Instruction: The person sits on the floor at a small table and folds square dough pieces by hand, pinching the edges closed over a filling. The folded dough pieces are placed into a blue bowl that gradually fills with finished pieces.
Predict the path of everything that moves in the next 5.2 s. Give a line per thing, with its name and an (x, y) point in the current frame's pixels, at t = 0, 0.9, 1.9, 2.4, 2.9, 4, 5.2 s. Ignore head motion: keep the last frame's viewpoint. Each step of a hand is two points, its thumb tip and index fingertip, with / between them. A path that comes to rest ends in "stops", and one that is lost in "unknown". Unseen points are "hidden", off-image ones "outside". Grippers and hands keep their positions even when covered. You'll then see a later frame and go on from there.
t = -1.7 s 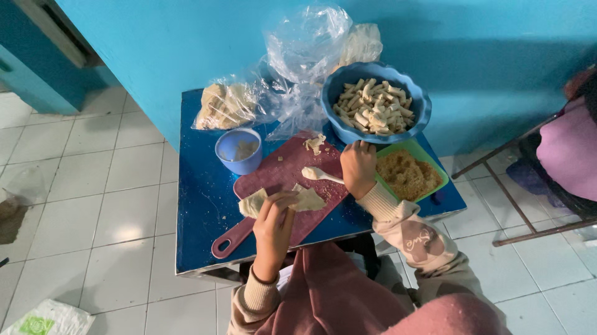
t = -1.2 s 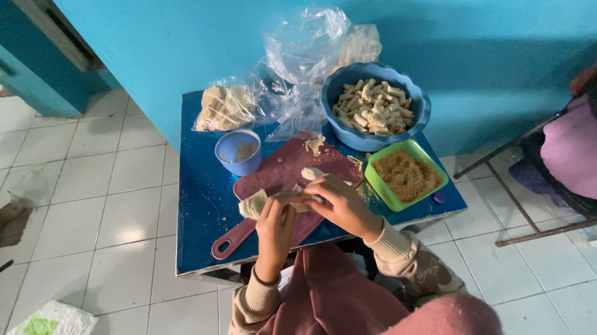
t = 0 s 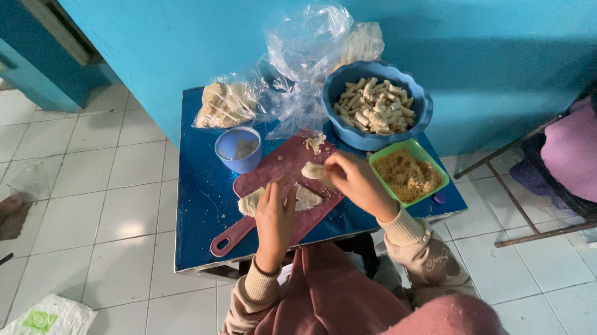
left hand: (293, 192)/(289, 180) (291, 206)/(287, 196) (294, 203)/(292, 196) (289, 205)/(276, 200) (289, 204)/(279, 200) (290, 203)/(280, 201) (291, 202)/(289, 200)
right hand: (329, 174)/(330, 168) (297, 201)/(299, 194) (385, 175)/(388, 175) (401, 181)/(401, 178) (401, 163)/(405, 168) (302, 206)/(298, 198) (308, 203)/(311, 193)

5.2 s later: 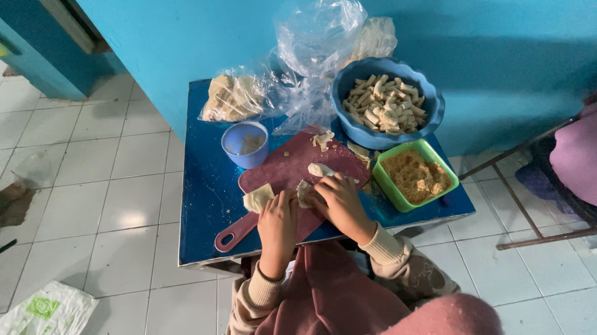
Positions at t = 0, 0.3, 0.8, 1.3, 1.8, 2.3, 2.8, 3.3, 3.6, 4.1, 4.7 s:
right hand: (312, 200)/(315, 190) (309, 201)/(309, 192) (306, 206)/(307, 199) (313, 199)/(310, 192) (321, 197)/(324, 190) (313, 207)/(310, 194) (312, 209)/(308, 200) (310, 194)/(309, 190) (307, 193)/(309, 187) (312, 200)/(306, 189) (314, 190)/(307, 180)

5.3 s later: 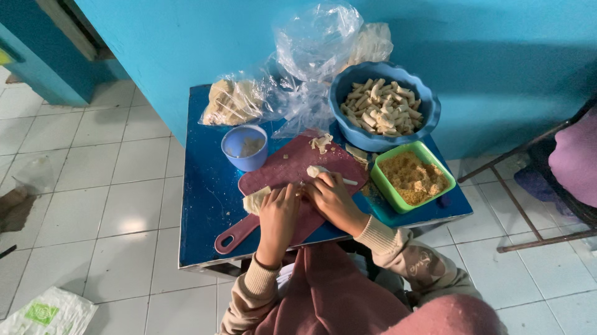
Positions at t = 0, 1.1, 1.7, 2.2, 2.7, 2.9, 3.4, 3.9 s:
stack of dough wrappers: (255, 200) hidden (264, 200) stops
left hand: (299, 196)/(294, 187) (279, 201)/(278, 183) (280, 215)/(270, 198) (263, 200)/(262, 200) (260, 201)/(258, 200) (266, 203)/(263, 201) (269, 203)/(264, 200) (265, 209)/(264, 202)
right hand: (308, 198)/(303, 187) (313, 198)/(309, 190) (317, 199)/(316, 190) (278, 219)/(274, 203) (282, 219)/(279, 206) (287, 213)/(281, 200) (287, 217)/(278, 208) (291, 214)/(285, 207)

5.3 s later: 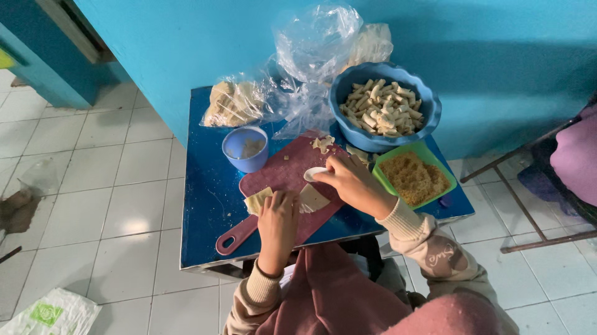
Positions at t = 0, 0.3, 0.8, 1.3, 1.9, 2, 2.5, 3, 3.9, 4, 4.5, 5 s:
thin dough wrapper: (312, 198) (312, 200) (312, 198) (312, 198) (310, 198) (310, 198) (310, 199) (308, 200) (301, 193) (301, 193) (306, 198) (307, 199)
right hand: (332, 180)/(319, 178) (328, 195)/(320, 191) (328, 194)/(320, 188) (330, 176)/(328, 173) (375, 170)/(371, 165) (389, 168)/(387, 161) (383, 172)/(384, 170) (375, 166)/(378, 168) (304, 206)/(303, 198) (304, 206)/(302, 198) (320, 201)/(325, 192) (315, 200)/(319, 192)

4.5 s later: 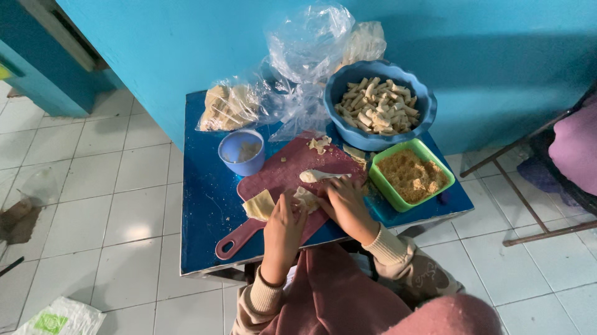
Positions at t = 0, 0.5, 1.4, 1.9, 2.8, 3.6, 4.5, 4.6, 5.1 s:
thin dough wrapper: (305, 199) (306, 199) (303, 194) (301, 194) (302, 195) (306, 199) (396, 105) (409, 92) (409, 92)
left hand: (304, 208)/(294, 194) (302, 207)/(297, 201) (303, 206)/(294, 201) (300, 211)/(297, 205) (302, 207)/(298, 201) (303, 212)/(301, 195) (280, 215)/(273, 205) (277, 214)/(273, 209) (257, 201)/(257, 197)
right hand: (319, 201)/(323, 192) (314, 201)/(318, 192) (310, 207)/(306, 200) (309, 214)/(307, 204) (313, 209)/(306, 198) (322, 214)/(311, 196) (373, 134)/(372, 109) (338, 166)/(331, 150) (291, 232)/(278, 217)

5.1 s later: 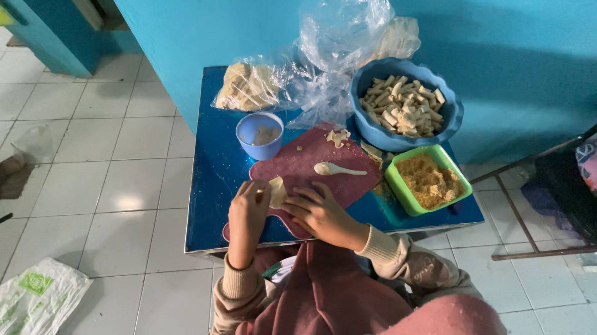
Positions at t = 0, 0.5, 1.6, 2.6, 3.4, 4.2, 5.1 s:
white plastic spoon: (335, 169) (335, 169) (331, 173) (325, 180) (339, 172) stops
stack of dough wrappers: (275, 194) (281, 196) (286, 183) stops
thin dough wrapper: (276, 190) (287, 179) (328, 200) (324, 200) (327, 199) (328, 200) (318, 195)
left hand: (265, 187)/(265, 183) (276, 178)/(274, 173) (310, 202)/(306, 200) (311, 203)/(305, 200) (310, 202)/(307, 198) (313, 205)/(308, 194) (316, 213)/(303, 194)
right hand: (295, 222)/(284, 206) (298, 218)/(284, 206) (338, 178)/(337, 168) (333, 193)/(327, 185) (352, 189)/(353, 184) (399, 172)/(401, 172) (320, 205)/(320, 199)

